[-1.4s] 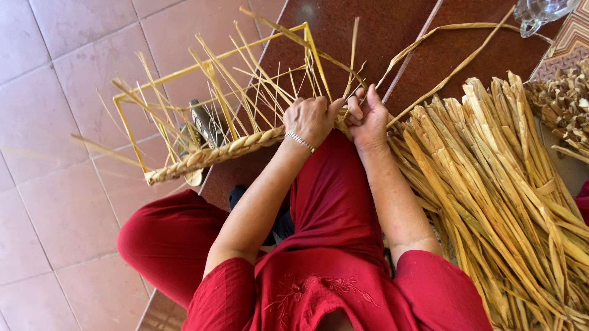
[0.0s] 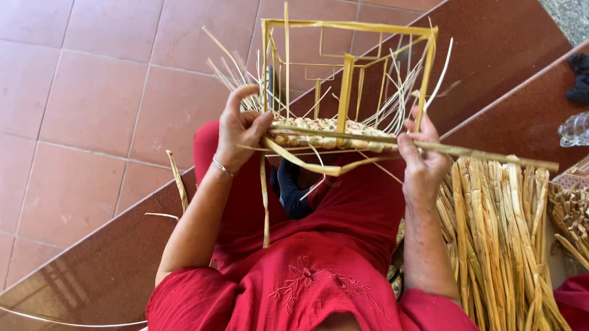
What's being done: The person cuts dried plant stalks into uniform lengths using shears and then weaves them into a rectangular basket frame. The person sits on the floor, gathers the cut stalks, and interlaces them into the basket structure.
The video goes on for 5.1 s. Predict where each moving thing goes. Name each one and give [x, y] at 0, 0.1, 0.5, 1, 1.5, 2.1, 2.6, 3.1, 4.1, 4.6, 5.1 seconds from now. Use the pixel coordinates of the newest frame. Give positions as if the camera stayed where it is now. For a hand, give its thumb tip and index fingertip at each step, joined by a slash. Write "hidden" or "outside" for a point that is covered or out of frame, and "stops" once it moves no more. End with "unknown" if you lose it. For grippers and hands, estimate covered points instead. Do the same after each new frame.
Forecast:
rectangular basket frame with woven base: [342, 92] [339, 98] [332, 97] [324, 99] [328, 96] [321, 88] [323, 92] [325, 88] [318, 85] [311, 82] [320, 65]
long olive-brown dried stalk: [414, 145] [404, 156] [392, 163] [394, 159] [399, 142] [391, 141] [367, 151] [364, 148] [390, 129] [352, 148] [356, 134]
left hand: [268, 115]/[258, 95] [266, 121]/[257, 108] [254, 157]/[263, 130] [255, 148]/[265, 127] [254, 148]/[263, 126] [265, 142]/[269, 117] [263, 144]/[269, 119] [265, 144]/[271, 118] [268, 120]/[264, 117] [263, 127]/[262, 112] [260, 116]/[259, 99]
right hand: [401, 138]/[400, 138] [392, 150]/[395, 149] [387, 158]/[391, 156] [398, 153]/[392, 157] [401, 136]/[397, 140] [372, 154]/[366, 151] [288, 229]/[280, 229] [303, 169]/[296, 151] [289, 167]/[289, 153] [277, 164]/[271, 152] [279, 139]/[276, 128]

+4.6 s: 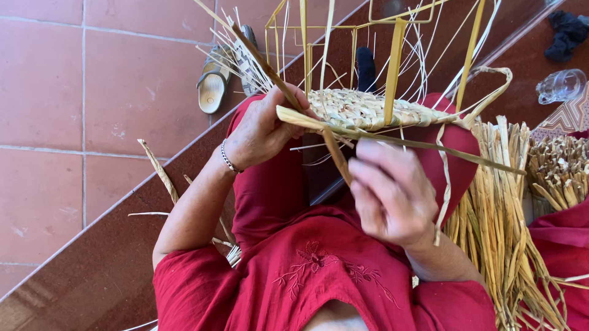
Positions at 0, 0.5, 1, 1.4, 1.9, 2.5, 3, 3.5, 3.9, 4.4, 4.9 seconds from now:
rectangular basket frame with woven base: [368, 69] [379, 47] [383, 63] [386, 81] [399, 74] [396, 78] [396, 79] [401, 78] [399, 73] [403, 74] [407, 73]
long olive-brown dried stalk: [423, 145] [425, 129] [432, 140] [401, 149] hidden hidden hidden hidden hidden hidden hidden
left hand: [306, 124]/[306, 106] [302, 110]/[297, 89] [334, 143]/[328, 118] [326, 125]/[324, 121] [336, 145]/[331, 138] [346, 128]/[334, 104] [327, 163]/[359, 145] [342, 149]/[359, 127] [343, 132]/[345, 119] [351, 127]/[343, 115] [363, 154]/[367, 128]
right hand: [353, 175]/[355, 166] [328, 136]/[328, 125] [368, 149]/[389, 85] [487, 105]/[505, 64] [346, 127]/[361, 115] [358, 185]/[365, 159] [365, 195]/[359, 173] [379, 176]/[401, 144] [375, 157]/[376, 148] [358, 171]/[361, 142] [384, 150]/[393, 126]

